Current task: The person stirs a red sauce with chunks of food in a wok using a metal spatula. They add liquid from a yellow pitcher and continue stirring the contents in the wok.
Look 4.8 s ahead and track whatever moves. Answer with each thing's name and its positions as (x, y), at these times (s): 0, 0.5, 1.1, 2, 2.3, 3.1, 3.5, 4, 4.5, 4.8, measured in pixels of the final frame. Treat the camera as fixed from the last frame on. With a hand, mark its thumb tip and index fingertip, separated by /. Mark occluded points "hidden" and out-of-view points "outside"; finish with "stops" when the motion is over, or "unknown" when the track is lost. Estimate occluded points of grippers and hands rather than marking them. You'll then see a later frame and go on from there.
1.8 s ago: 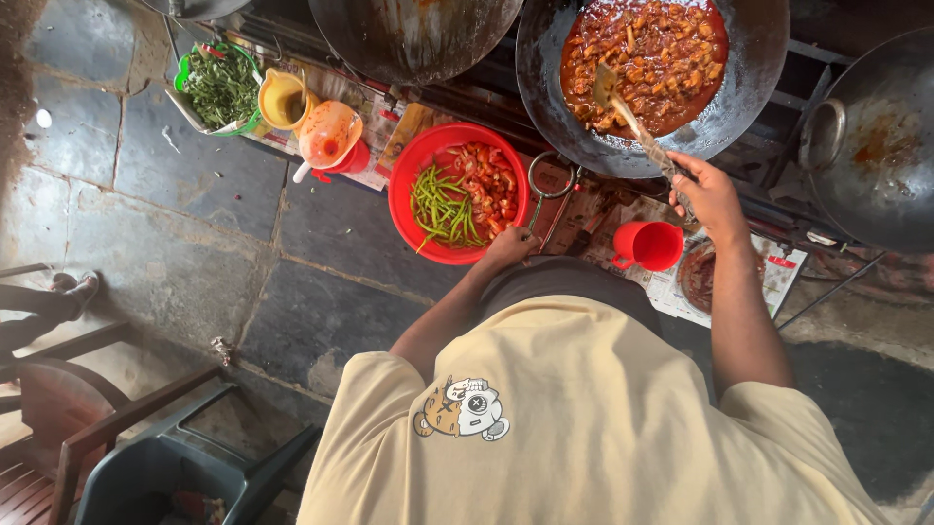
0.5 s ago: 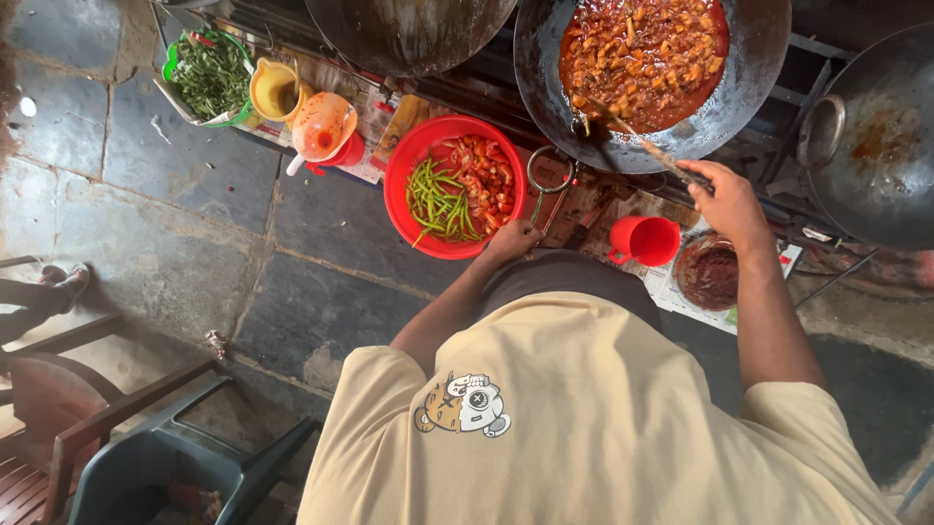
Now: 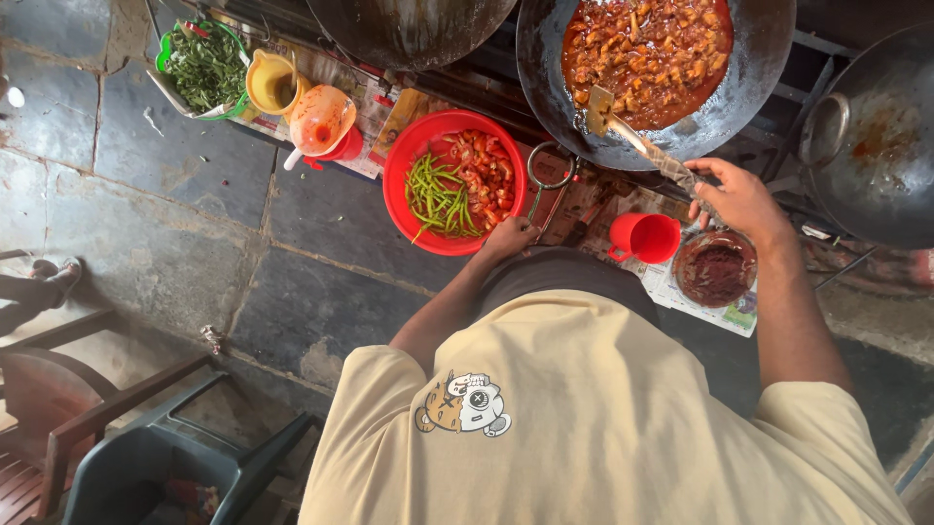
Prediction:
metal spatula with wrapped handle: (648, 149) (667, 139) (651, 99) (642, 76) (668, 109) (624, 195) (628, 198) (629, 208) (649, 225) (636, 216)
metal ring-jawed tongs: (546, 181) (545, 178) (548, 178) (547, 180) (549, 182) (543, 184) (547, 183) (559, 185) (561, 192) (548, 181)
left hand: (537, 231)/(530, 241) (536, 228)/(527, 240) (535, 226)/(529, 238) (531, 228)/(529, 238) (525, 222)/(520, 230) (542, 217)/(535, 202) (546, 235)/(536, 233) (530, 234)/(531, 214) (517, 230)/(528, 213) (530, 230)/(532, 221)
right hand: (699, 188)/(687, 168) (723, 160)/(707, 143) (719, 69)/(682, 71) (673, 36)/(662, 45) (728, 86)/(722, 93) (636, 251)/(644, 246) (633, 250)/(640, 244) (630, 260)/(634, 245) (632, 273)/(630, 271) (637, 264)/(634, 263)

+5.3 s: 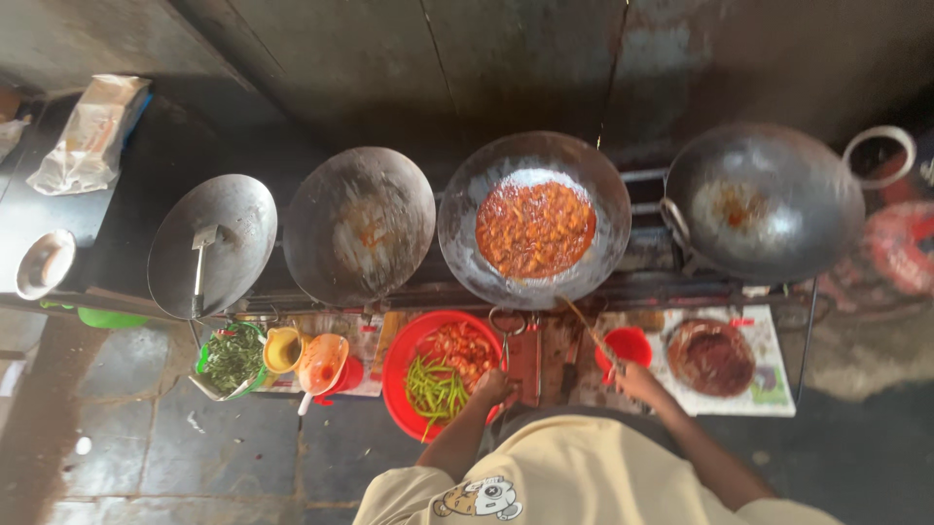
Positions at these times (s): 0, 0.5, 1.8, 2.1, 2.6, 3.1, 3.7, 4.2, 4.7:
metal spatula with wrapped handle: (593, 334) (593, 323) (600, 324) (598, 324) (600, 329) (596, 338) (591, 338) (580, 327) (572, 301)
right hand: (608, 369)/(603, 372) (604, 362)/(595, 362) (620, 370)/(610, 367) (617, 372)/(608, 370) (620, 375)/(611, 373) (618, 386)/(609, 385) (615, 390)/(605, 388) (600, 364)/(591, 340) (610, 330)/(592, 307)

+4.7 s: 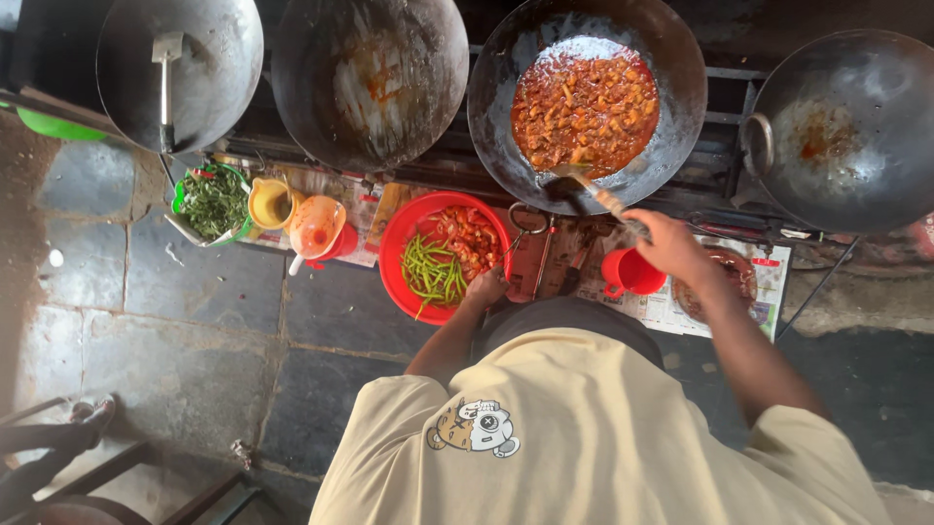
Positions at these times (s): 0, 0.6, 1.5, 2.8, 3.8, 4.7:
metal spatula with wrapped handle: (603, 200) (603, 139) (601, 124) (642, 191) (579, 109) (639, 122)
left hand: (509, 280)/(506, 272) (511, 285)/(504, 275) (518, 282)/(513, 281) (509, 287)/(506, 287) (510, 284)/(504, 285) (512, 276)/(508, 298)
right hand: (638, 239)/(625, 210) (641, 163)/(635, 156) (633, 144)/(623, 132) (687, 199)/(662, 188) (629, 128)/(609, 124) (688, 142)/(666, 128)

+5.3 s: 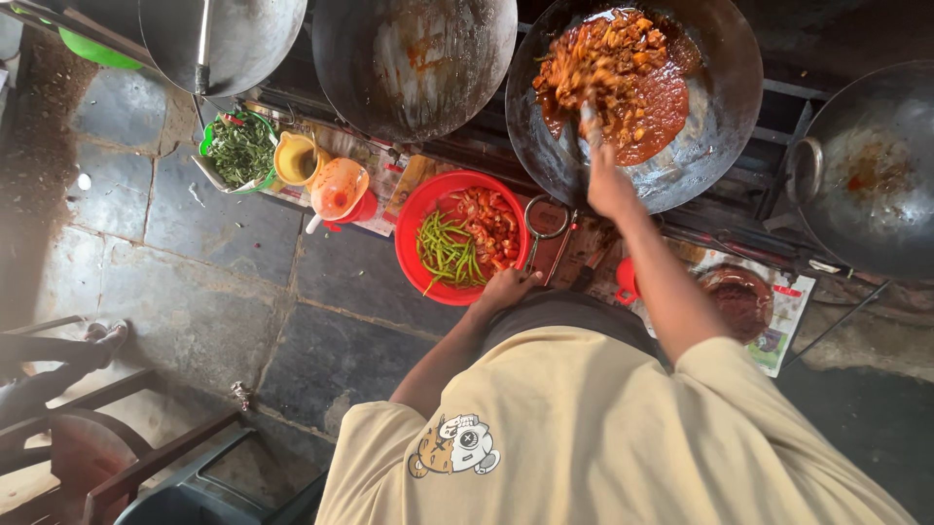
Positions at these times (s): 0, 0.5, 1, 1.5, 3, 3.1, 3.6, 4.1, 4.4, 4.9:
metal spatula with wrapped handle: (590, 120) (677, 107) (650, 195) (653, 96) (625, 60) (595, 45) (590, 85) (676, 26) (652, 117) (674, 131)
left hand: (539, 276)/(524, 291) (532, 264)/(529, 266) (538, 267)/(535, 265) stops
right hand: (601, 183)/(598, 147) (705, 138)/(697, 118) (666, 241)/(666, 230) (664, 124)/(668, 106) (666, 86)/(650, 78) (630, 81)/(619, 70) (641, 117)/(616, 110) (699, 70)/(686, 56) (670, 172)/(657, 143) (703, 165)/(689, 146)

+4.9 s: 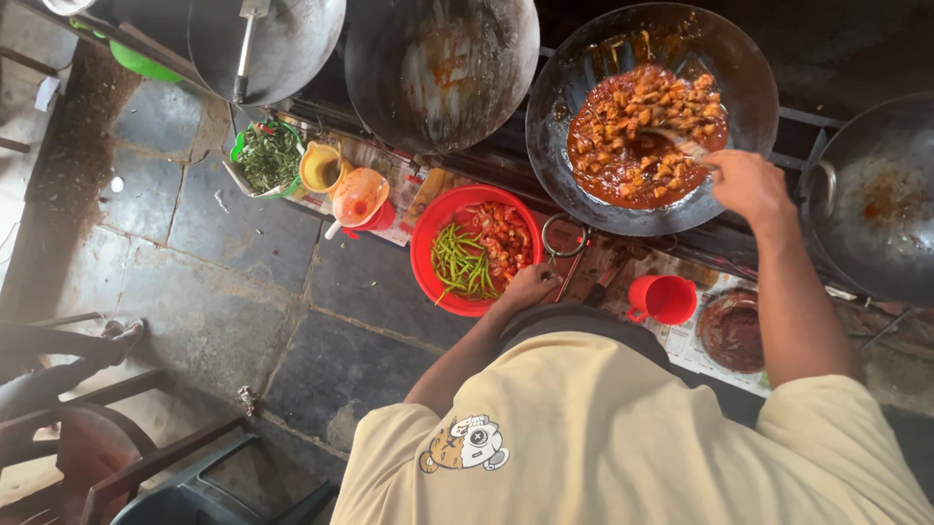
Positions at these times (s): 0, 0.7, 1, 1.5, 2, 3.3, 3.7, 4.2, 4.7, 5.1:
metal spatula with wrapped handle: (684, 144) (684, 182) (668, 130) (658, 155) (663, 186) (674, 171) (641, 159) (631, 177) (655, 190) (657, 174)
right hand: (713, 177)/(699, 158) (722, 204)/(703, 191) (694, 172)/(678, 152) (694, 185)/(675, 170) (708, 206)/(691, 189) (735, 155)/(717, 154) (670, 136)/(679, 132) (686, 182)/(691, 181) (700, 226)/(688, 207) (684, 212)/(673, 192)

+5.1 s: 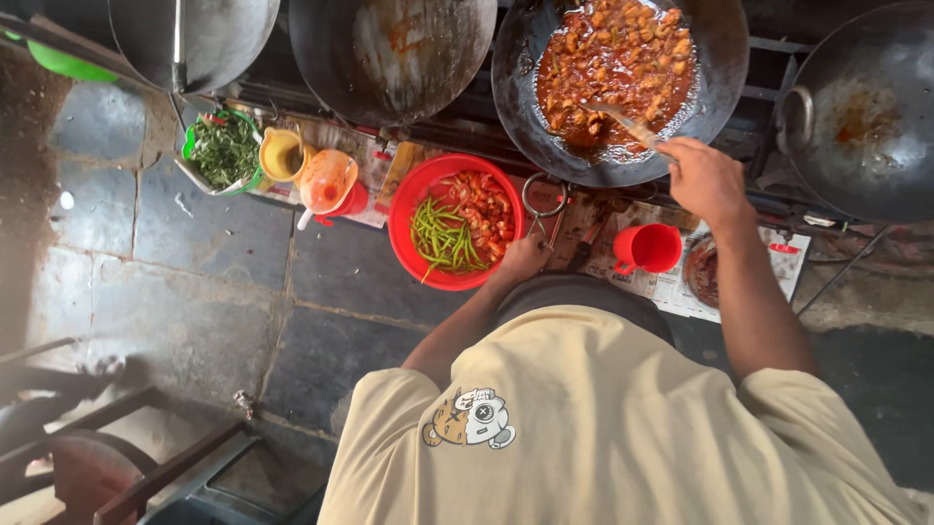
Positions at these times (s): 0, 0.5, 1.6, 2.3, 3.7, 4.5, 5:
metal spatula with wrapped handle: (636, 131) (653, 138) (839, 172) hidden (842, 180) stops
yellow plastic pitcher: (283, 155) (283, 155) (283, 155) (283, 155) (337, 186) (580, 228) (582, 191)
small ladle with pale handle: (301, 146) (301, 146) (301, 146) (301, 146) (375, 190) (620, 225) (638, 203)
left hand: (550, 248)/(542, 246) (545, 248)/(540, 248) (493, 238)/(496, 226) (270, 186)/(274, 192) (314, 221)/(331, 222) (558, 257)/(540, 249) (556, 215)/(537, 213)
right hand: (667, 168)/(654, 149) (687, 166)/(678, 141) (807, 218)/(821, 195) (643, 338)/(641, 345) (582, 224)/(575, 209) (680, 235)/(662, 239) (723, 222)/(692, 220)

